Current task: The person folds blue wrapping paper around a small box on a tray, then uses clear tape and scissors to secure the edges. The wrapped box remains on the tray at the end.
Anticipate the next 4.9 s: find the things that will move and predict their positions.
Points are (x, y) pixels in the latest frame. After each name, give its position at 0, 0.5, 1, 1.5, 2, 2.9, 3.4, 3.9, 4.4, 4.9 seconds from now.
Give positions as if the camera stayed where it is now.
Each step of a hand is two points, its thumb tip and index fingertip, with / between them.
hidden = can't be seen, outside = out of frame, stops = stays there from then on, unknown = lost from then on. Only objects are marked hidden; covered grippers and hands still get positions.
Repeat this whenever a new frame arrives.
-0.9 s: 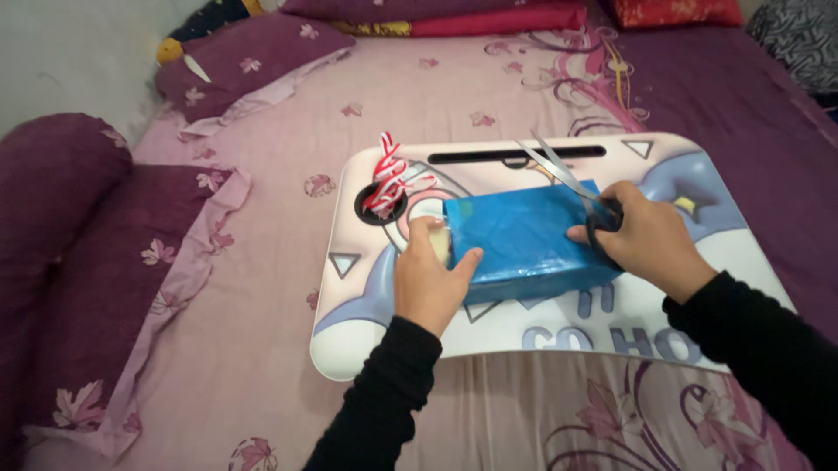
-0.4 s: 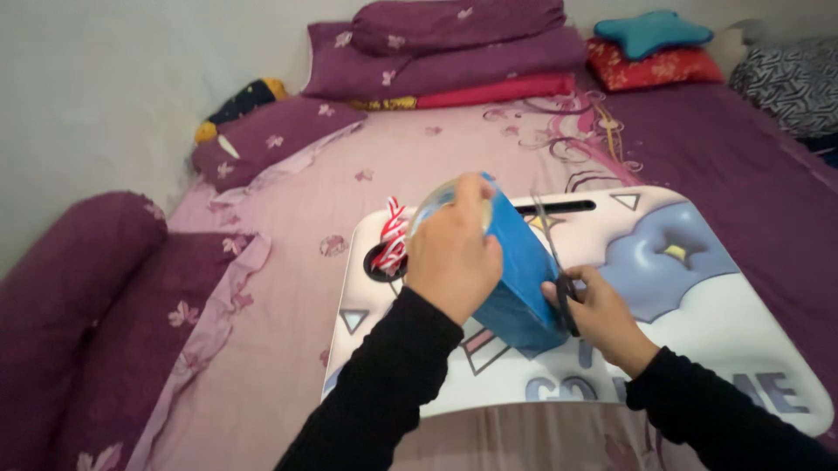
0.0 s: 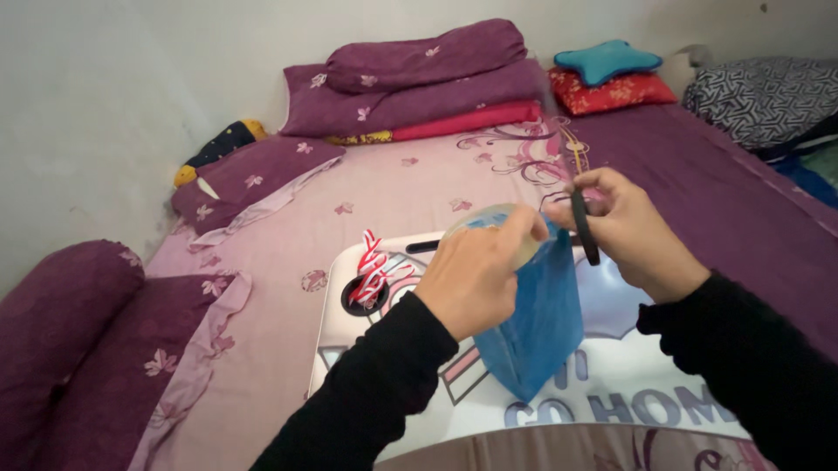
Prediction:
blue wrapped box: (537, 314) (522, 310) (512, 313) (510, 312) (499, 308) (503, 309) (501, 310) (499, 310) (476, 333) (476, 333)
roll of clear tape: (495, 233) (475, 245) (449, 281) (417, 290) (439, 224) (429, 270) (429, 276) (428, 273) (431, 303) (444, 316)
black-handled scissors: (577, 203) (588, 217) (584, 219) (589, 235) (592, 239) (597, 251) (599, 256) (582, 256) (492, 204) (432, 217)
left hand: (506, 270)/(536, 230) (489, 280)/(489, 220) (487, 322)/(461, 257) (467, 302)/(429, 267) (451, 243)/(448, 207) (486, 288)/(434, 247) (484, 289)/(433, 251) (483, 291)/(430, 250) (451, 316)/(437, 270) (466, 325)/(453, 281)
right hand: (555, 213)/(565, 187) (567, 265)/(582, 223) (567, 264)/(584, 222) (574, 262)/(579, 247) (568, 272)/(583, 240) (573, 306)/(575, 263) (575, 309)/(576, 265) (569, 306)/(571, 262) (488, 262)/(487, 209) (450, 275)/(442, 227)

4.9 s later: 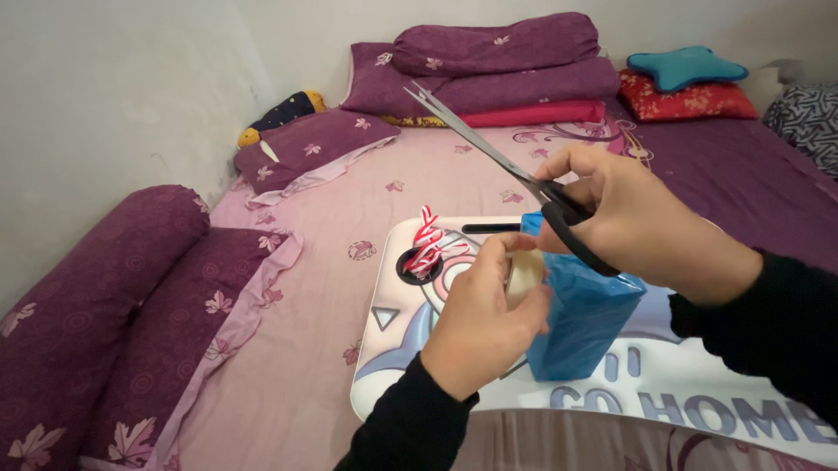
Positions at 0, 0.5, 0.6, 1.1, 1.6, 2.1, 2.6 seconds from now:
roll of clear tape: (524, 279) (505, 329) (508, 343) (545, 396) (554, 405) (560, 403) (553, 396)
black-handled scissors: (526, 181) (547, 171) (554, 161) (584, 188) (589, 179) (569, 197) (569, 203)
left hand: (549, 288)/(537, 247) (543, 311)/(525, 299) (541, 323)/(528, 312) (570, 339)/(565, 330) (580, 344)/(572, 343) (581, 338)/(566, 339) (563, 334)/(564, 333)
right hand: (537, 239)/(533, 192) (548, 237)/(547, 186) (558, 223)/(556, 180) (586, 233)/(582, 204) (593, 222)/(588, 191) (579, 243)/(577, 202) (574, 248)/(592, 205)

